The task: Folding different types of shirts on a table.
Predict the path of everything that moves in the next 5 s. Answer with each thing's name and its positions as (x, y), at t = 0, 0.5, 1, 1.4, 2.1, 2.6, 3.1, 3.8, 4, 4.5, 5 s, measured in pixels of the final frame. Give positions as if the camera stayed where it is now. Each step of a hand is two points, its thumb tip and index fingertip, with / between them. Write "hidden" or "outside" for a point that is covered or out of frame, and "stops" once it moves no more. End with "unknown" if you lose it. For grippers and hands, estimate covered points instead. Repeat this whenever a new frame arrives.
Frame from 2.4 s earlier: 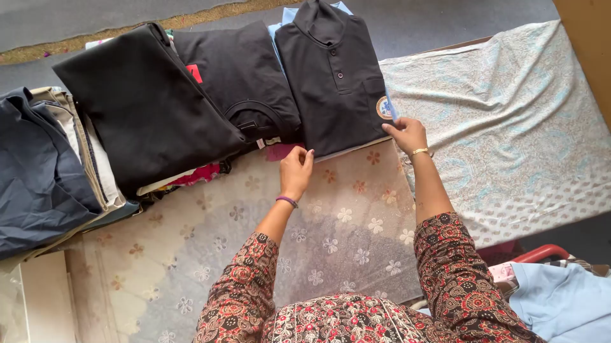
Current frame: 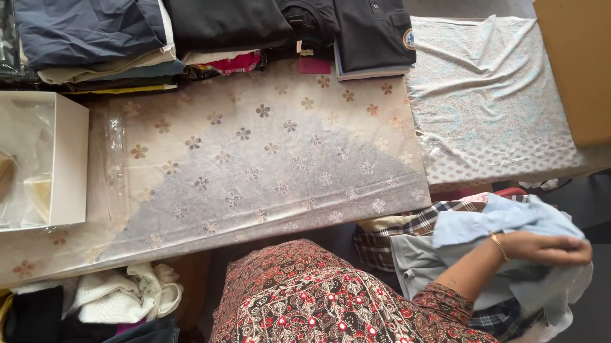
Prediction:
light blue polo shirt: (511, 233) (285, 124) (252, 138) (251, 144) (266, 227) (350, 122) (417, 147) (304, 153) (276, 161) (269, 156) (275, 156)
right hand: (574, 241)/(575, 237) (289, 208)/(291, 207) (313, 145)/(316, 137) (271, 174)/(266, 165) (297, 174)/(302, 159) (519, 169)/(525, 160) (574, 207)/(564, 195) (283, 220)/(281, 217) (251, 226)/(248, 222) (331, 177)/(330, 171) (336, 182)/(341, 168)

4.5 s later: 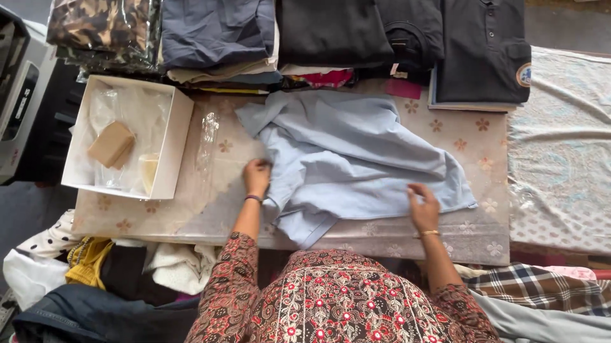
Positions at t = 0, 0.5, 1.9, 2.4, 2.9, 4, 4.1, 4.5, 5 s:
light blue polo shirt: (348, 162) (355, 161) (326, 172) (319, 175) (317, 177) (336, 179) (336, 177) (330, 176) (329, 184)
left hand: (267, 165)/(266, 163) (317, 158)/(315, 148) (222, 227)/(219, 226) (209, 210)/(205, 208) (211, 191)/(198, 182) (244, 111)/(238, 101) (252, 119)/(247, 101) (226, 145)/(214, 137) (216, 137)/(210, 137)
right hand: (406, 190)/(407, 185) (411, 197)/(419, 184) (424, 247)/(425, 238) (422, 177)/(421, 174) (413, 120)/(404, 124) (445, 126)/(445, 119) (438, 125)/(438, 120) (403, 147)/(420, 127) (404, 162)/(413, 148)

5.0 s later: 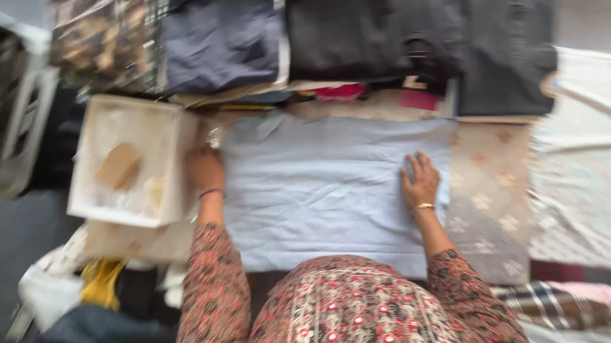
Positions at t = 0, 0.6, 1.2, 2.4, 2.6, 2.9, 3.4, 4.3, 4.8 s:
light blue polo shirt: (329, 191) (331, 184) (332, 180) (319, 178) (320, 175) (320, 175) (333, 166) (326, 160) (329, 159)
left hand: (214, 149)/(208, 149) (237, 129)/(225, 121) (300, 186)/(294, 162) (279, 205)/(269, 186) (282, 209)/(271, 189) (230, 241)/(214, 228) (256, 242)/(249, 239) (242, 206)/(247, 200) (239, 209)/(228, 206)
right hand: (404, 168)/(413, 152) (435, 139)/(446, 127) (388, 198)/(400, 175) (417, 179)/(434, 164) (370, 191)/(381, 169) (397, 220)/(406, 198) (435, 229)/(449, 229) (453, 211)/(447, 201) (438, 199)/(443, 201)

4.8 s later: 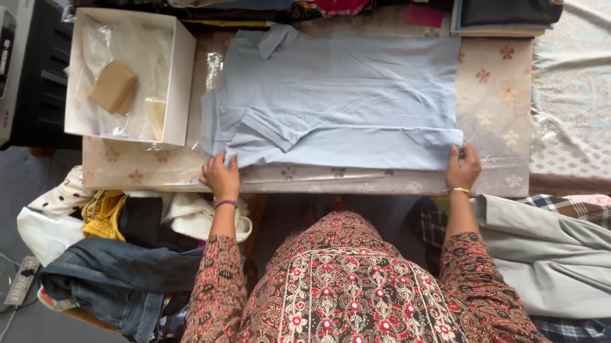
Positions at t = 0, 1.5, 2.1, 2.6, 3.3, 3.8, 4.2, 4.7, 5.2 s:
light blue polo shirt: (334, 100) (327, 98) (322, 92) (316, 90) (316, 90) (325, 110) (331, 128) (320, 146) (313, 141)
left hand: (235, 155)/(223, 153) (268, 131)/(271, 122) (242, 115)/(221, 110) (249, 133)/(241, 112) (261, 138)/(245, 113) (263, 57)/(240, 39) (239, 72)/(231, 61) (252, 160)/(250, 149) (256, 157)/(256, 137)

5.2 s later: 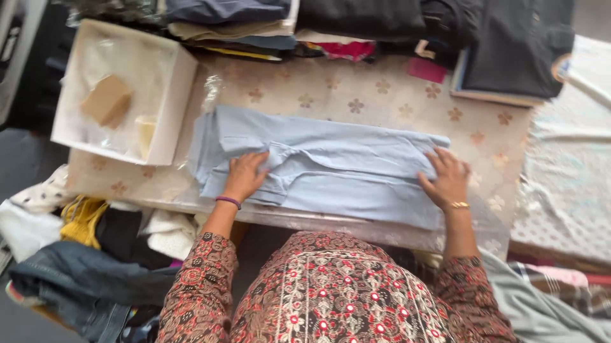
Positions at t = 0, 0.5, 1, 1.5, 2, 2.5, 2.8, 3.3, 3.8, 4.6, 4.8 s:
light blue polo shirt: (323, 167) (333, 169) (333, 169) (343, 171) (343, 169) (338, 163) (333, 160) (332, 159) (322, 151) (284, 159) (288, 155)
left hand: (266, 174)/(268, 156) (268, 137)/(266, 127) (243, 126)/(243, 120) (246, 133)/(258, 135) (254, 147)/(248, 130) (290, 147)/(280, 122) (308, 151)/(302, 133) (338, 164)/(339, 153) (355, 155)/(356, 143) (249, 146)/(245, 142) (247, 140)/(239, 140)
right hand: (417, 176)/(425, 155) (388, 158)/(398, 135) (374, 156)/(371, 140) (299, 140)/(298, 135) (304, 149)/(308, 122) (411, 156)/(422, 139) (446, 170)/(468, 173) (449, 164)/(466, 170) (396, 152)/(405, 140) (345, 178)/(347, 164) (342, 177)/(345, 161)

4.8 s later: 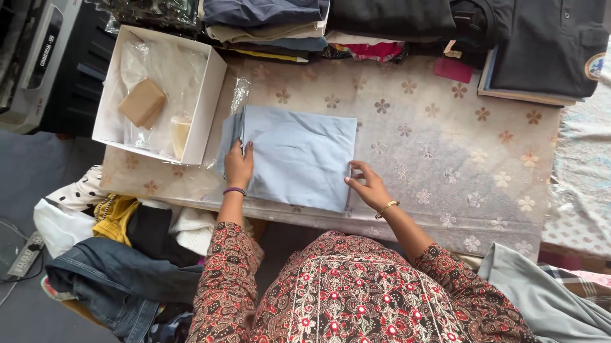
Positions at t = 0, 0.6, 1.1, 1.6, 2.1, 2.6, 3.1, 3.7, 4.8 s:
light blue polo shirt: (291, 158) (301, 155) (301, 155) (300, 147) (300, 154) (300, 154) (315, 158) (310, 159) (311, 153)
left hand: (252, 143)/(245, 142) (287, 171)/(284, 148) (250, 188)/(247, 174) (246, 189)/(252, 181) (318, 145)/(316, 121) (289, 124)/(278, 105) (292, 125)/(279, 105) (292, 130)/(281, 108) (306, 205)/(308, 171)
right hand: (345, 180)/(350, 164) (320, 164)/(318, 136) (344, 195)/(355, 166) (355, 203)/(350, 195) (324, 199)/(322, 173) (358, 156)/(362, 137) (363, 125)/(368, 121) (342, 149)/(344, 128) (365, 168)/(361, 152)

